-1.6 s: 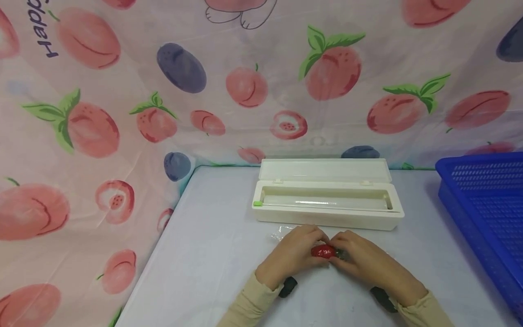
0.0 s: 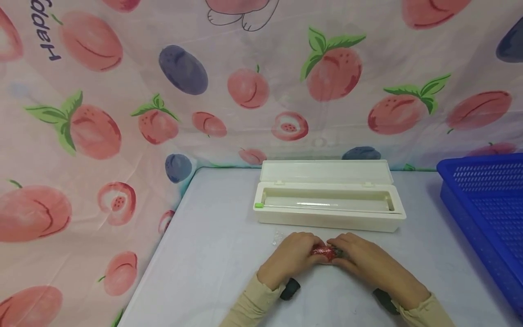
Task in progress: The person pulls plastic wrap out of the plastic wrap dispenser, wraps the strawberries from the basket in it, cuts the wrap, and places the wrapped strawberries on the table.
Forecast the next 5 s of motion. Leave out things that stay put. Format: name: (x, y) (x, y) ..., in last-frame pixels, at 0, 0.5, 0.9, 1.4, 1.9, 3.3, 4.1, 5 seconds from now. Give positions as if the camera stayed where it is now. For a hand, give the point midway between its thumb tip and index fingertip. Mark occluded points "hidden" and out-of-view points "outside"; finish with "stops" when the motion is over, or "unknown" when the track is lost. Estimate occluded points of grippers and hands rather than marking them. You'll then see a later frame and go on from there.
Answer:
red strawberry in plastic wrap: (326, 252) (326, 254) (330, 260) (326, 262) (318, 242) (326, 229) (321, 222) (316, 221)
left hand: (327, 253) (327, 256) (327, 257) (328, 258) (321, 238) (326, 223) (318, 214) (316, 216)
right hand: (331, 253) (330, 256) (329, 260) (329, 259) (330, 233) (335, 217) (327, 216) (317, 227)

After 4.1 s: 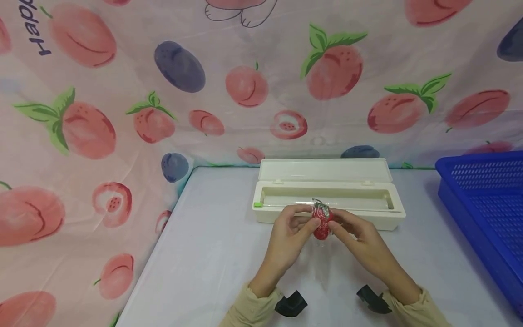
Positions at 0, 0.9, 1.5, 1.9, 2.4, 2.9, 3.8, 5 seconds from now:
red strawberry in plastic wrap: (321, 222) (316, 221) (312, 220) (313, 222) (323, 227) (323, 229) (326, 232) (320, 223)
left hand: (318, 214) (316, 216) (312, 213) (312, 215) (322, 221) (322, 223) (326, 227) (325, 223)
right hand: (327, 216) (317, 227) (316, 239) (320, 242) (327, 234) (327, 230) (331, 219) (329, 216)

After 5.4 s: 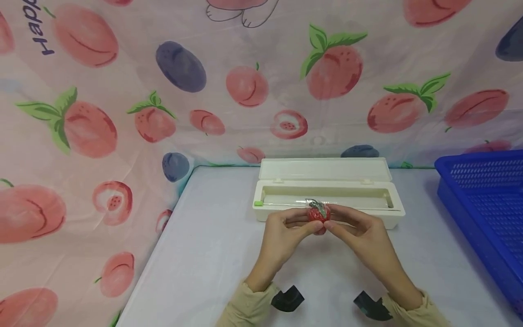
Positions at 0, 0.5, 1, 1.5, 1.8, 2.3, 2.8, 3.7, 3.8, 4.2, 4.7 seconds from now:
red strawberry in plastic wrap: (319, 217) (320, 220) (321, 220) (318, 220) (312, 219) (285, 220) (248, 224) (224, 232) stops
left hand: (321, 218) (322, 218) (321, 217) (319, 217) (312, 216) (285, 217) (247, 221) (224, 228) (224, 228) (222, 226) (218, 217)
right hand: (327, 213) (328, 215) (329, 216) (326, 215) (322, 216) (337, 218) (357, 224) (376, 229) (377, 229) (379, 229) (380, 225)

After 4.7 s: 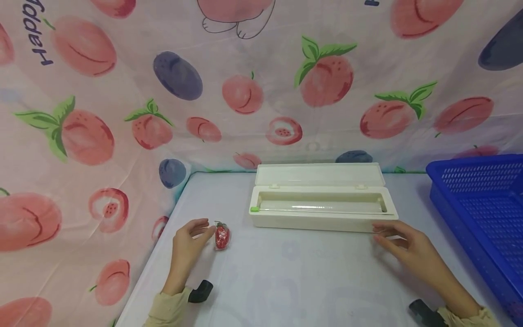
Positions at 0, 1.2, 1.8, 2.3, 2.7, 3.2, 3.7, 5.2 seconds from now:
left hand: (214, 223) (273, 204) (284, 208) (285, 210) (285, 211) (287, 207) (288, 206) (282, 200)
right hand: (374, 229) (356, 209) (344, 207) (345, 213) (344, 214) (345, 213) (345, 212) (341, 206)

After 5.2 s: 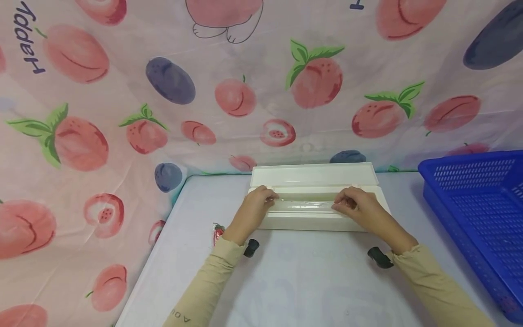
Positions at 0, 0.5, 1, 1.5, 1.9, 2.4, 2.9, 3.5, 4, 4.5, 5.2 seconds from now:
clear plastic wrap sheet: (304, 204) (304, 203) (311, 202) (313, 198) (312, 194) (312, 190) (312, 184) (313, 183) (312, 185) (314, 203) (315, 247)
left hand: (277, 201) (271, 200) (268, 199) (266, 192) (264, 185) (261, 180) (255, 172) (251, 170) (247, 175) (252, 205) (257, 251)
right hand: (336, 206) (338, 204) (353, 201) (362, 195) (363, 185) (368, 179) (373, 172) (380, 164) (389, 166) (390, 189) (379, 249)

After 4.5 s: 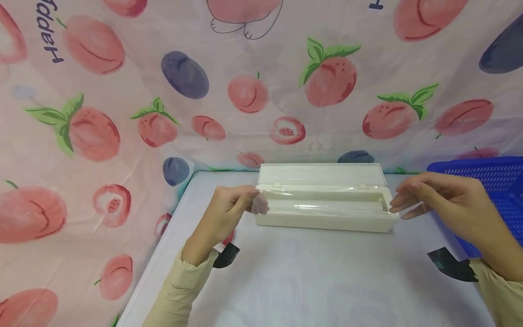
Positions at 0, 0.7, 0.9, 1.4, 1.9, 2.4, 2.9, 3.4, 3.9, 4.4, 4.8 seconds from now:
clear plastic wrap sheet: (325, 201) (324, 244) (324, 250) (323, 252) (322, 256) (321, 263) (321, 268) stops
left hand: (263, 200) (266, 246) (269, 254) (275, 268) (276, 279) (271, 289) (272, 290) (274, 284) (271, 288) stops
right hand: (402, 190) (389, 248) (382, 259) (373, 274) (369, 281) (368, 282) (361, 292) (363, 299) (368, 300) stops

